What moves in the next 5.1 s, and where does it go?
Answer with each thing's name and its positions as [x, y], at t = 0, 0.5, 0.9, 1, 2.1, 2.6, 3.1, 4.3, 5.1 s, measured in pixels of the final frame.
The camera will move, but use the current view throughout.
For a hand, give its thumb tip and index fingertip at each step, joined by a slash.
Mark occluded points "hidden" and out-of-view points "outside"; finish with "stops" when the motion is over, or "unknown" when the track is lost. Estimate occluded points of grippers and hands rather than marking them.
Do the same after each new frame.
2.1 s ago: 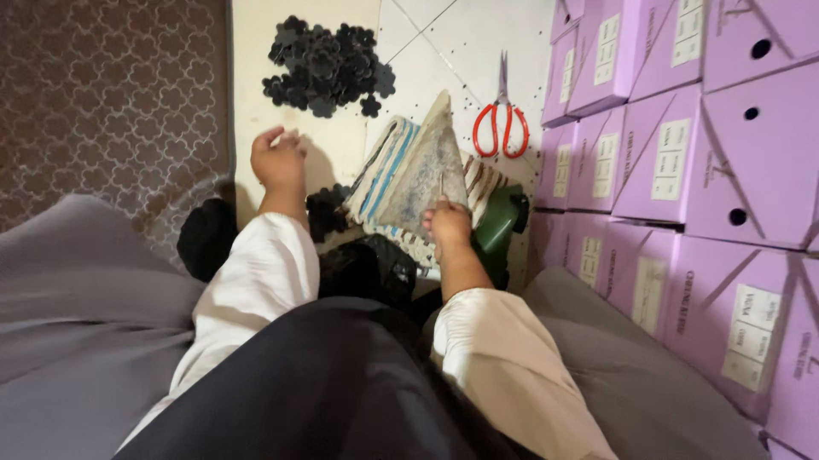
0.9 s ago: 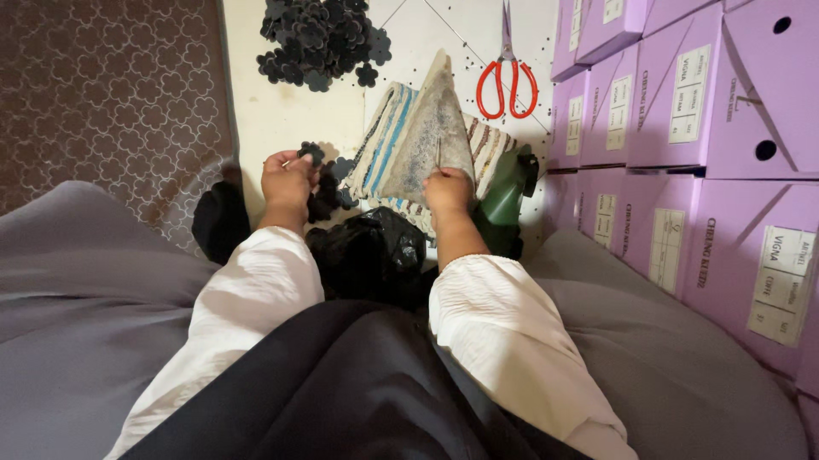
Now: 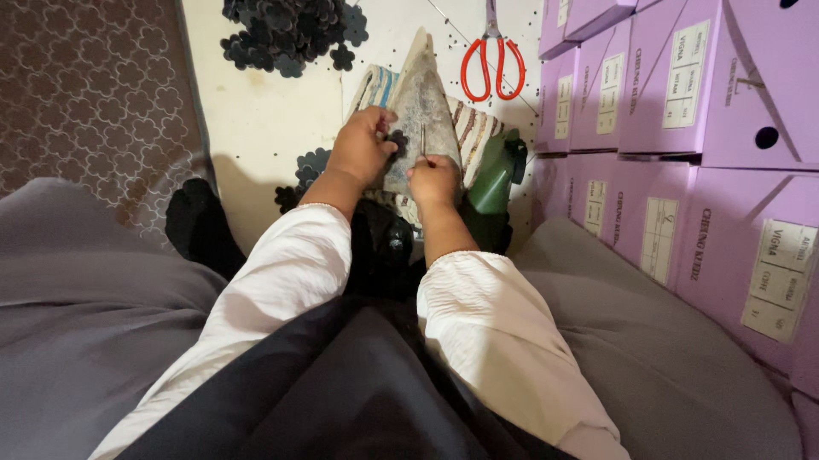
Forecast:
thin metal hole punch: [424, 143] [424, 144] [423, 144] [424, 144] [430, 123] [433, 125] [428, 124] [418, 123] hidden
black flower cutout: [397, 143] [395, 143] [398, 141] [397, 141] [412, 120] [411, 124] [411, 121] [408, 124] hidden
left hand: [391, 149]/[389, 124] [304, 134]/[304, 130] [398, 140]/[397, 124] [399, 140]/[399, 125] [402, 125]/[372, 101] [402, 116]/[399, 112] [402, 126]/[382, 106] [404, 129]/[398, 99] [409, 125]/[410, 99]
right hand: [417, 153]/[416, 156] [417, 155]/[416, 158] [417, 157]/[417, 160] [418, 157]/[419, 160] [430, 126]/[432, 118] [441, 129]/[445, 123] [430, 125]/[433, 120] [425, 130]/[429, 124] [412, 122]/[417, 115]

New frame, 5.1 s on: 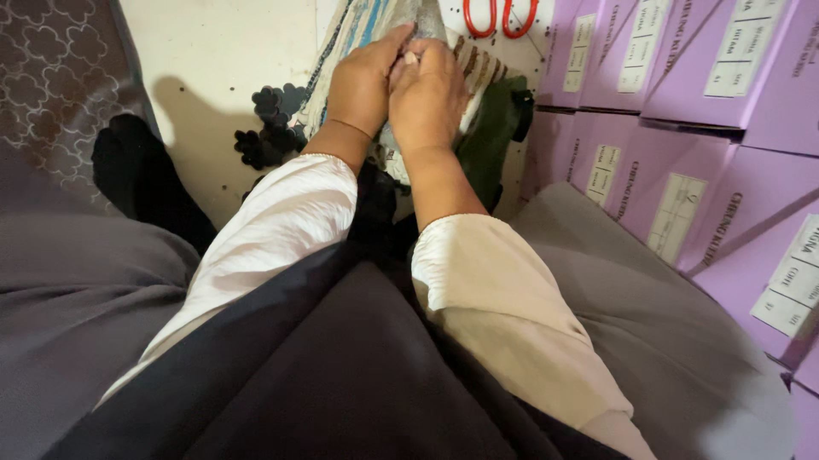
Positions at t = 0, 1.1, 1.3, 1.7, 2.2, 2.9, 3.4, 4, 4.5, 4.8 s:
thin metal hole punch: hidden [415, 48] [416, 46] [415, 47] [419, 47] hidden hidden [414, 47] [431, 37] [444, 30]
green plastic shoe last: [493, 132] [452, 29] [470, 13] [488, 11] [514, 14] [429, 49] [437, 45] [493, 67] [495, 124] [495, 124]
left hand: [402, 61]/[407, 27] [401, 54]/[409, 45] [405, 50]/[407, 46] [402, 55]/[411, 46] [397, 54]/[409, 46] [397, 59]/[409, 46] [403, 52]/[415, 40] [400, 55]/[409, 49] [399, 73]/[370, 16] [400, 71]/[385, 25]
right hand: [408, 58]/[414, 50] [422, 70]/[476, 45] [404, 67]/[498, 18] [422, 65]/[477, 25] [426, 62]/[486, 23] [403, 90]/[458, 44] [413, 85]/[472, 40] [456, 96]/[503, 79] [446, 67]/[486, 19] [422, 53]/[423, 41]

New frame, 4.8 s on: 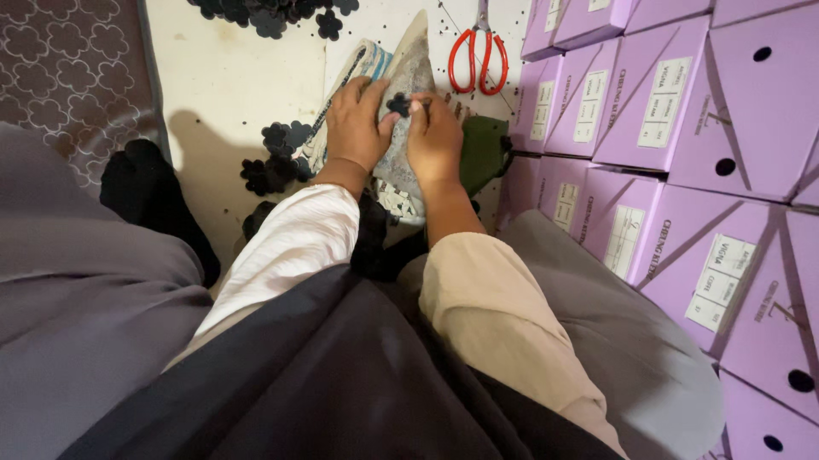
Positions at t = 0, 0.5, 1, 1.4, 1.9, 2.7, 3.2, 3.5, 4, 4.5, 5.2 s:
thin metal hole punch: [436, 89] [459, 80] [534, 83] [506, 118] [458, 129] [419, 139] [413, 135] [410, 137] [403, 130] [420, 123] [415, 119]
black flower cutout: [399, 105] [436, 42] [533, 61] [507, 25] [378, 50] hidden hidden hidden hidden hidden hidden
black flower cutout: hidden hidden hidden hidden hidden hidden [276, 136] [276, 125] [379, 126] [395, 112] [392, 112]
left hand: [395, 118]/[385, 81] [437, 56]/[429, 43] [516, 70]/[523, 55] [509, 36]/[492, 16] [383, 46]/[384, 44] [226, 99]/[226, 102] [283, 137]/[262, 125] [258, 113]/[256, 116] [372, 119]/[372, 114] [385, 120]/[383, 81] [384, 115]/[350, 85]
right hand: [415, 105]/[416, 96] [454, 88]/[460, 79] [536, 111]/[520, 113] [525, 113]/[498, 132] [428, 134]/[418, 140] [413, 143]/[403, 150] [401, 145]/[396, 149] [402, 150]/[393, 155] [400, 139]/[404, 139] [418, 121]/[422, 113] [418, 122]/[417, 116]

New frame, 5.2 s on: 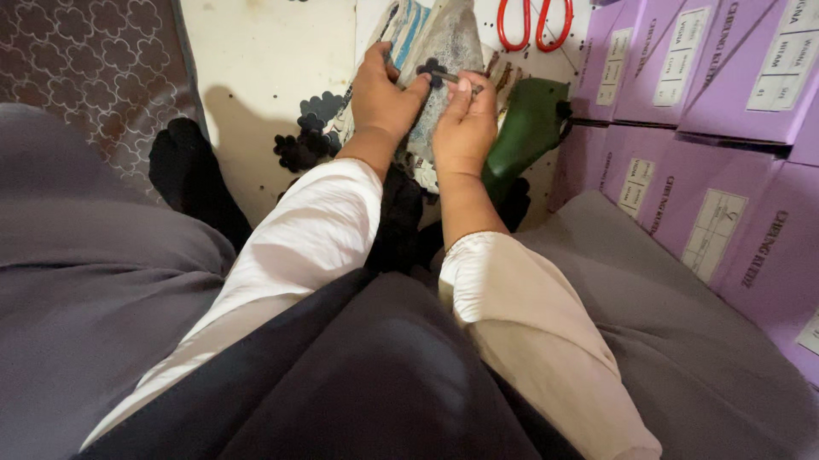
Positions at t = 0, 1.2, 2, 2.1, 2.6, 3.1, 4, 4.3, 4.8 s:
thin metal hole punch: [458, 80] [453, 81] [446, 64] [447, 61] [448, 55] [452, 51] [451, 56] stops
green plastic shoe last: [525, 129] [525, 129] [525, 129] [533, 122] [516, 123] outside [481, 31] [500, 38] [537, 21]
left hand: [424, 78]/[387, 45] [391, 66]/[387, 45] [446, 71]/[446, 57] [446, 67]/[444, 56] [448, 63]/[445, 56] [445, 65]/[450, 46] [449, 74]/[453, 53] [441, 64]/[451, 52] [444, 67]/[450, 53]
right hand: [462, 84]/[461, 77] [452, 81]/[453, 77] [486, 89]/[542, 85] [517, 105]/[571, 122] [505, 110]/[509, 122] [466, 40]/outside [443, 85]/[511, 28] [446, 83]/[509, 27] [448, 76]/[504, 19]

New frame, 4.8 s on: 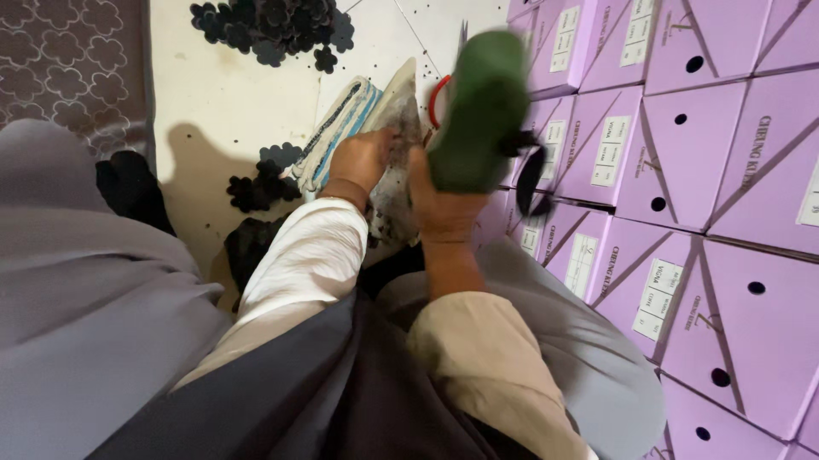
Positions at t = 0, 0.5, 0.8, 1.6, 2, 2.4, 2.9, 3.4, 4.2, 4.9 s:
thin metal hole punch: [395, 135] [392, 140] [396, 138] [407, 134] [416, 130] [386, 112] [393, 132] [398, 147] [403, 158] [399, 165]
green plastic shoe last: [476, 128] [458, 184] [446, 202] stops
black flower cutout: [383, 144] [383, 144] [383, 144] [391, 119] [395, 96] [379, 91] hidden hidden hidden hidden
left hand: [390, 141]/[395, 131] [391, 142]/[394, 129] [374, 156]/[362, 118] [393, 124]/[393, 104] [389, 104]/[383, 95] [368, 95]/[366, 86] [338, 54]/[315, 22] [277, 107]/[262, 107] [236, 55]/[207, 46] [275, 158]/[259, 151]
right hand: [408, 151]/[453, 121] [434, 183]/[455, 186] [443, 183]/[475, 175] [411, 136]/[416, 131] [419, 140]/[428, 136] [399, 111]/[379, 128] [388, 118]/[375, 133] [405, 150]/[392, 162] [403, 170]/[394, 175] [395, 174]/[391, 178]

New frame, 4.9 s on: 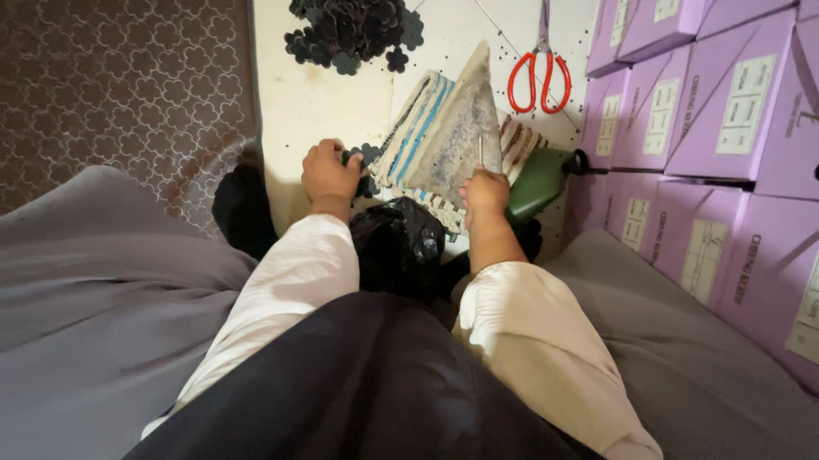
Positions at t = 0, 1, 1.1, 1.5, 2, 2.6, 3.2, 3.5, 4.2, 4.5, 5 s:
black flower cutout: hidden [339, 129] [340, 136] [345, 162] [347, 159] [404, 121] [455, 142] stops
left hand: [358, 157]/[345, 152] [338, 138]/[336, 133] [335, 151]/[338, 138] [357, 166]/[341, 152] [350, 161]/[344, 159] [400, 126]/[393, 110] [449, 141]/[452, 119] [444, 141]/[425, 115] stops
right hand: [477, 163]/[474, 168] [469, 165]/[470, 170] [468, 164]/[468, 170] [469, 168]/[471, 171] [467, 163]/[469, 171] [469, 164]/[470, 170] [471, 165]/[472, 173] [481, 148]/[489, 143] [483, 148]/[482, 147] stops

